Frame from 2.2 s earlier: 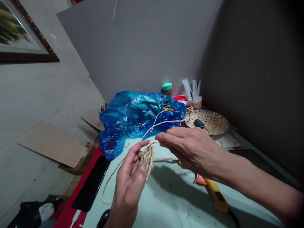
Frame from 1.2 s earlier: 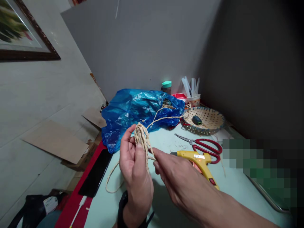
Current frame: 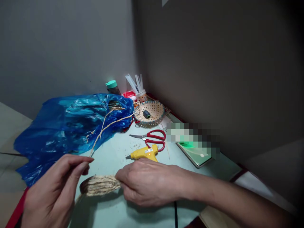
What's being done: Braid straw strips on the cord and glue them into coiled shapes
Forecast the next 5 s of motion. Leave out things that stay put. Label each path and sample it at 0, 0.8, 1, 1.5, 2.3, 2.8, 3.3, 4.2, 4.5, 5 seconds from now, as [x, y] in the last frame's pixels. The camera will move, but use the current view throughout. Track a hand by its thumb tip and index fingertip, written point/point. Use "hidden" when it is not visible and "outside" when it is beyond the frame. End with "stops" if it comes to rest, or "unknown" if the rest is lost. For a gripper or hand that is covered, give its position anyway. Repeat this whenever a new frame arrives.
oval coil of braided straw cord: [101, 185] [113, 186] [111, 181] [93, 177] [108, 166] [108, 169] [111, 172] [117, 163] [115, 166] [98, 188]
left hand: [90, 166]/[85, 163] [117, 181]/[130, 160] [113, 176]/[123, 155] [94, 173]/[101, 158] [105, 167]/[101, 152] [105, 170]/[98, 156] [88, 169]/[96, 154] [76, 173]/[78, 170] [82, 182]/[85, 176] [98, 200]/[102, 188]
right hand: [125, 188]/[131, 190] [126, 177]/[125, 185] [122, 169]/[123, 180] [127, 149]/[126, 156] [124, 183]/[110, 173] [117, 180]/[110, 154] [117, 169]/[109, 152] [122, 160]/[118, 143] [119, 163]/[115, 144] [107, 193]/[97, 175]

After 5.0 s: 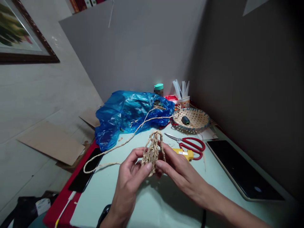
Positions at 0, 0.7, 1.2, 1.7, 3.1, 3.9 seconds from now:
oval coil of braided straw cord: [152, 154] [135, 157] [140, 158] [148, 150] [147, 142] [147, 140]
left hand: [153, 160]/[154, 155] [131, 162]/[129, 160] [136, 150]/[138, 148] [150, 140]/[154, 137] [147, 135]/[148, 134] [156, 149]/[157, 147]
right hand: [155, 161]/[148, 147] [192, 121]/[190, 123] [181, 133]/[183, 142] [184, 132]/[188, 144] [177, 160]/[170, 160] [175, 190]/[176, 193]

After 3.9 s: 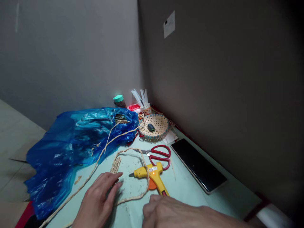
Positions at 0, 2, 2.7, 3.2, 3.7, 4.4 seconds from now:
wide dried straw husk: hidden [120, 120] [121, 120] [120, 118] [117, 115] [108, 108]
thin straw strip: [110, 133] [110, 133] [110, 133] [118, 126] [118, 131] [118, 151]
left hand: [121, 182]/[124, 176] [122, 141]/[128, 140] [113, 146]/[122, 137] [113, 133]/[119, 128] [124, 127]/[122, 118] [121, 119]/[123, 115]
right hand: outside [129, 122]/[127, 117] [123, 122]/[122, 118] [122, 120]/[122, 116] unknown

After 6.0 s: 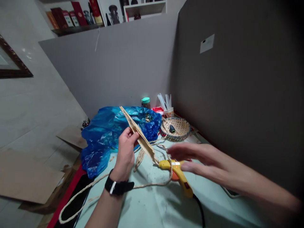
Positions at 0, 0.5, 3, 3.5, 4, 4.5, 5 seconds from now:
wide dried straw husk: [139, 134] [144, 139] hidden [163, 178] [160, 174] [157, 169] [156, 177]
left hand: [141, 130]/[140, 129] [137, 134]/[134, 133] unknown
right hand: [171, 162]/[163, 146] [165, 142]/[165, 146] [162, 176]/[169, 188] [160, 178]/[163, 183] [160, 175]/[164, 188] [158, 165]/[168, 176] [157, 158]/[161, 163]

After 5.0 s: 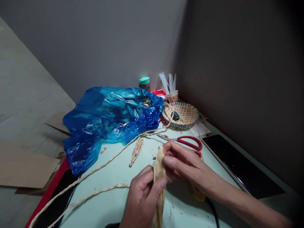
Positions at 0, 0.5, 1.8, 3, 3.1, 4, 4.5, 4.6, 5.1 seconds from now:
wide dried straw husk: [160, 184] [166, 179] [158, 180] [168, 180] [159, 188] [167, 174] [162, 179] stops
left hand: [165, 174]/[174, 182] [168, 174]/[170, 176] [155, 162]/[153, 162] [155, 164]/[154, 161] [154, 166]/[152, 159] [163, 167]/[162, 160] [161, 167]/[158, 159] [160, 168]/[160, 156] [159, 166]/[162, 159]
right hand: [161, 156]/[166, 162] [166, 146]/[169, 151] [160, 175]/[147, 166] [158, 166]/[158, 169] [155, 175]/[154, 179] [161, 164]/[164, 163] [155, 173]/[156, 161] [156, 173]/[155, 162] [157, 171]/[154, 161]

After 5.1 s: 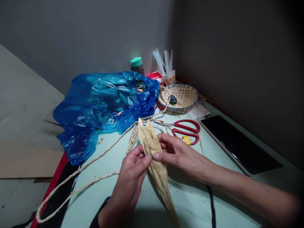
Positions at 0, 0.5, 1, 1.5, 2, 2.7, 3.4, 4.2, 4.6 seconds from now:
wide dried straw husk: [157, 166] [161, 165] [166, 158] [166, 147] [175, 154] [163, 152] [162, 155] [162, 162] [158, 145]
left hand: [153, 152]/[156, 145] [149, 151]/[156, 149] [152, 147]/[152, 148] [163, 147]/[163, 142] [170, 139]/[166, 134] [164, 139]/[158, 132] [165, 143]/[158, 134] [165, 152]/[164, 145] [161, 141]/[159, 137]
right hand: [149, 158]/[148, 149] [154, 148]/[149, 147] [157, 137]/[158, 142] [162, 137]/[170, 145] [164, 139]/[164, 149] [162, 143]/[164, 146] [161, 146]/[162, 150] [162, 157]/[163, 157] [162, 143]/[165, 147]

